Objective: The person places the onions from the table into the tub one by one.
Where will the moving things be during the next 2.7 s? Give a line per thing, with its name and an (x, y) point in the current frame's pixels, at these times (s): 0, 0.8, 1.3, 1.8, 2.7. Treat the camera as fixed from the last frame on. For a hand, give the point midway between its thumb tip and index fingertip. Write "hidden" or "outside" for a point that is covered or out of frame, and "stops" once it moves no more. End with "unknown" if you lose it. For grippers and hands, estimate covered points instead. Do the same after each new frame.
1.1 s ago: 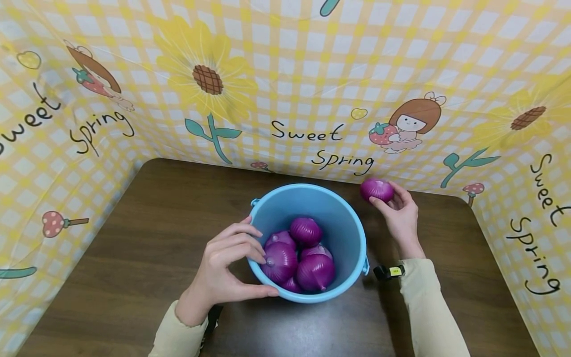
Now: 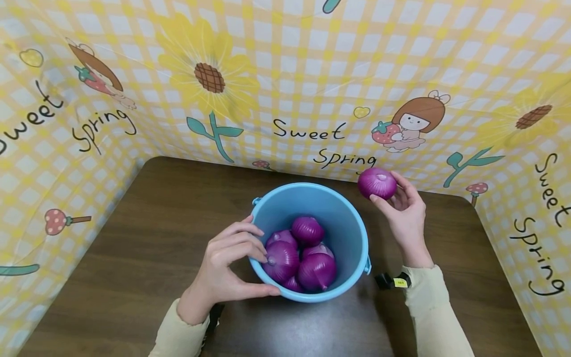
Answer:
purple onion: (377, 183) (375, 184) (375, 185) (375, 187) (360, 197)
right hand: (371, 183) (369, 184) (370, 185) (370, 188) (358, 199)

